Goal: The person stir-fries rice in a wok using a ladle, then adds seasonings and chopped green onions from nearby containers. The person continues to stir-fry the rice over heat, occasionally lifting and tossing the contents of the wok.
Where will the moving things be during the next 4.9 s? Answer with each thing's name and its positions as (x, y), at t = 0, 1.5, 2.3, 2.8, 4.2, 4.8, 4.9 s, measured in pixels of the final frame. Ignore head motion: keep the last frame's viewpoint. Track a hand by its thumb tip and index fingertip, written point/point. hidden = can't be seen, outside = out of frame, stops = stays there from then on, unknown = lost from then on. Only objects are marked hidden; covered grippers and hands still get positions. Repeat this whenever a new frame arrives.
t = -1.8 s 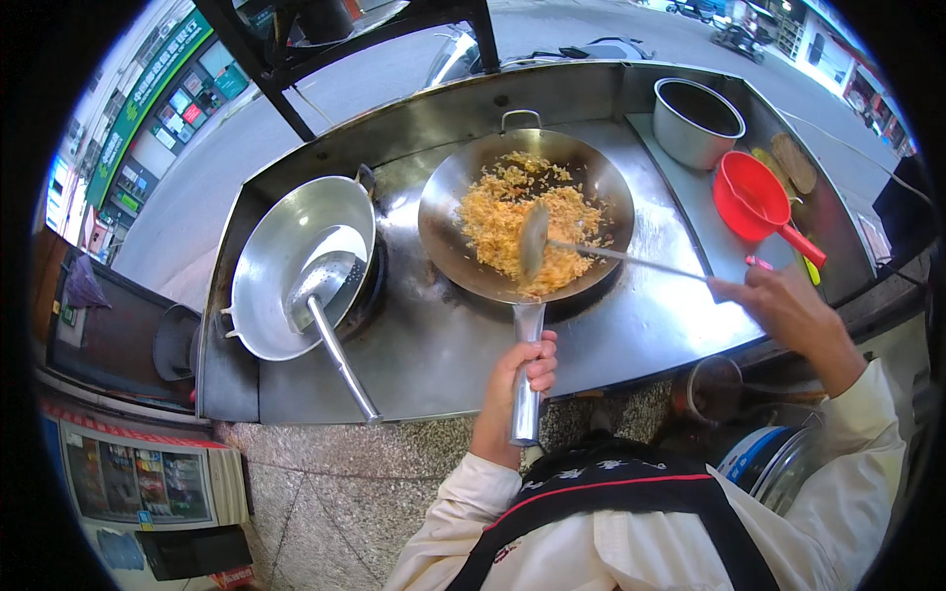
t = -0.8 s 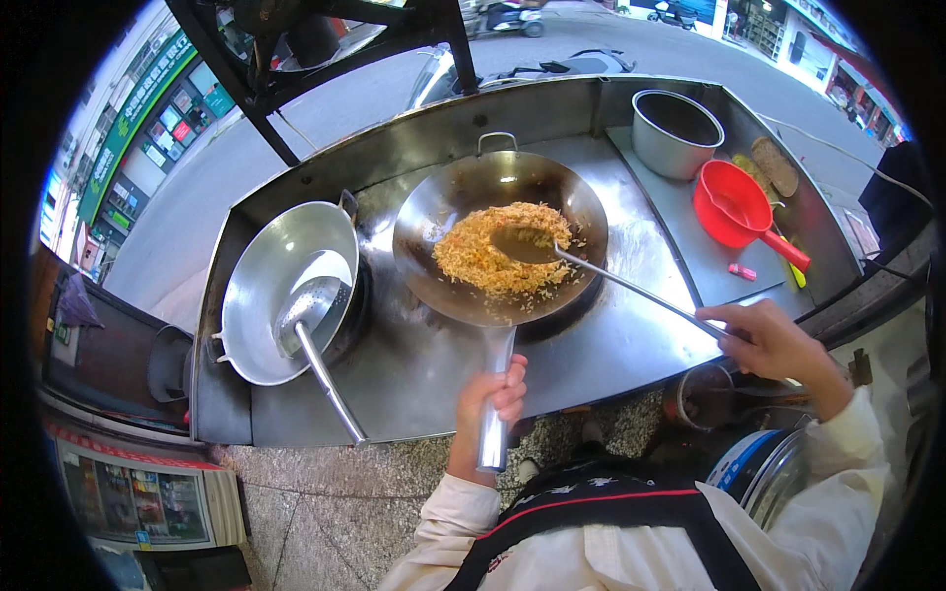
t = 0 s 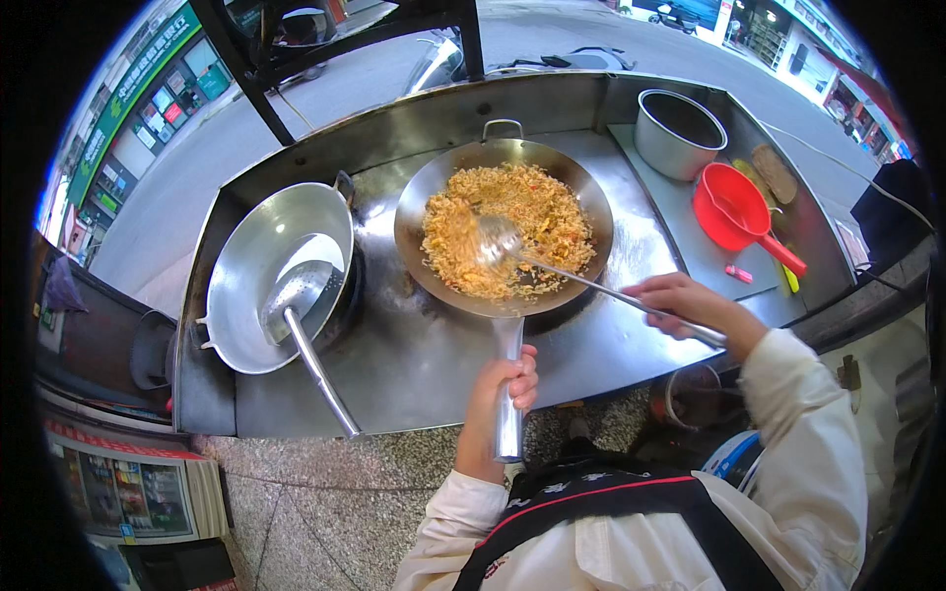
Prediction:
long-handled metal ladle: (584, 282) (560, 279) (581, 305) (561, 229) (602, 229) (538, 280) (571, 297)
right hand: (656, 298)/(636, 295) (624, 299)/(607, 295) (700, 361)/(673, 333) (663, 280)/(641, 266) (653, 289)/(644, 275) (627, 335)/(604, 309) (693, 345)/(666, 324)

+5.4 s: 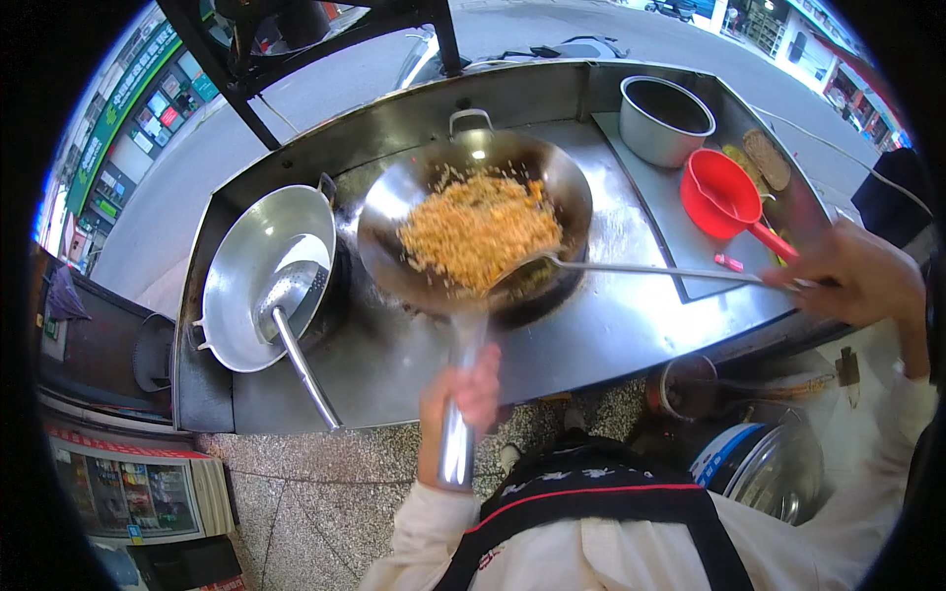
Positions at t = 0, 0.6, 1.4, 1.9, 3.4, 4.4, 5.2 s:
steel wok with fried rice: (475, 225) (484, 226) (471, 241) (470, 204) (476, 225) stops
long-handled metal ladle: (628, 269) (599, 263) (580, 219) (599, 252) (573, 275) (618, 276) (538, 230)
left hand: (465, 365)/(498, 342) (477, 363)/(501, 347) (460, 382)/(491, 365) (473, 368)/(495, 339) (499, 362)/(514, 355) stops
right hand: (776, 296)/(750, 274) (724, 327)/(697, 303) (693, 264)/(669, 250) (753, 307)/(728, 295) (682, 319)/(657, 301) (766, 373)/(738, 337) (606, 281)/(595, 266)

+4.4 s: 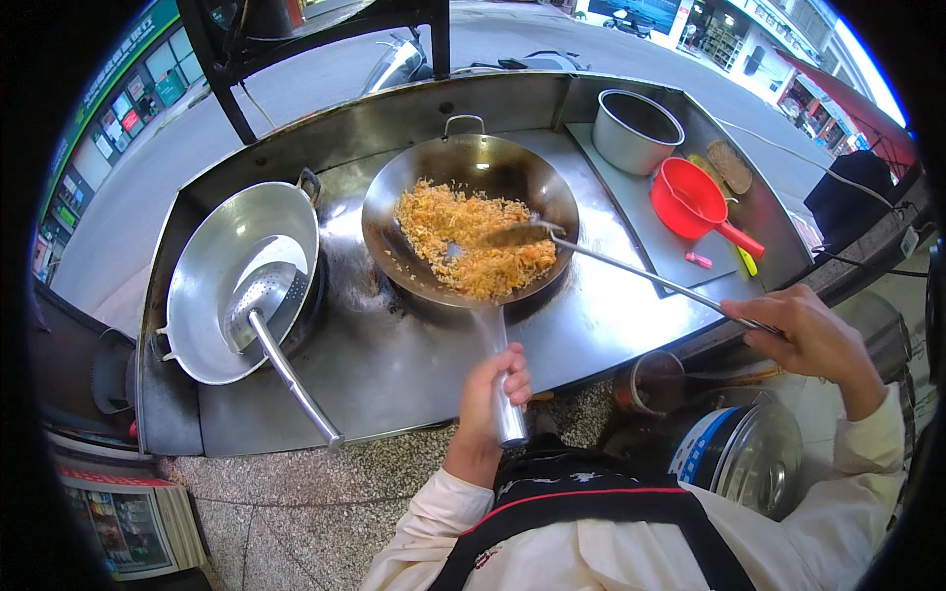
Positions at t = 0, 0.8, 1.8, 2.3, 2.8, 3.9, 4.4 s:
long-handled metal ladle: (621, 264) (529, 228) (521, 276) (631, 272) (555, 210) (636, 276) (571, 204)
right hand: (759, 339)/(732, 311) (596, 275)/(583, 262) (633, 323)/(606, 302) (775, 317)/(751, 300) (654, 258)/(628, 245) (784, 303)/(752, 285) (623, 250)/(611, 238)

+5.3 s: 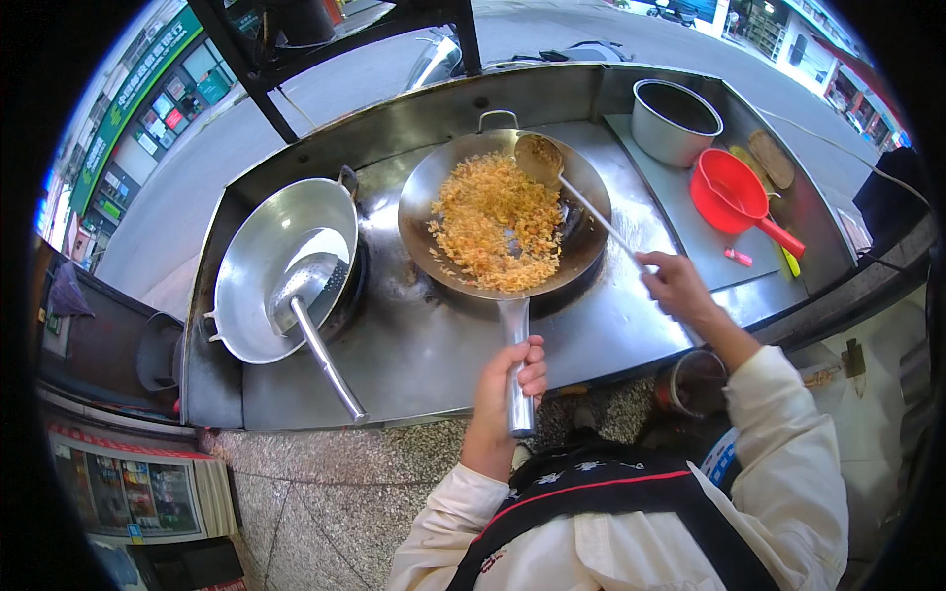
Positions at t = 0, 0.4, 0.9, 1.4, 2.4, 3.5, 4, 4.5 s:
steel wok with fried rice: (506, 217) (504, 217) (506, 216) (490, 187) (506, 216) (499, 216) (500, 216) (488, 160)
long-handled metal ladle: (594, 216) (559, 199) (604, 215) (606, 227) (622, 240) (609, 257) (599, 256) (591, 154)
left hand: (522, 346)/(536, 341) (523, 347)/(537, 340) (524, 342)/(537, 337) (506, 356)/(526, 332) (527, 348)/(543, 334) (498, 354)/(516, 336) (521, 351)/(532, 335) (499, 348)/(519, 319)
right hand: (638, 277)/(630, 264) (606, 255)/(595, 239) (742, 274)/(714, 257) (738, 283)/(711, 272) (668, 264)/(658, 259) (730, 313)/(711, 298) (659, 276)/(646, 276) (744, 238)/(720, 211)

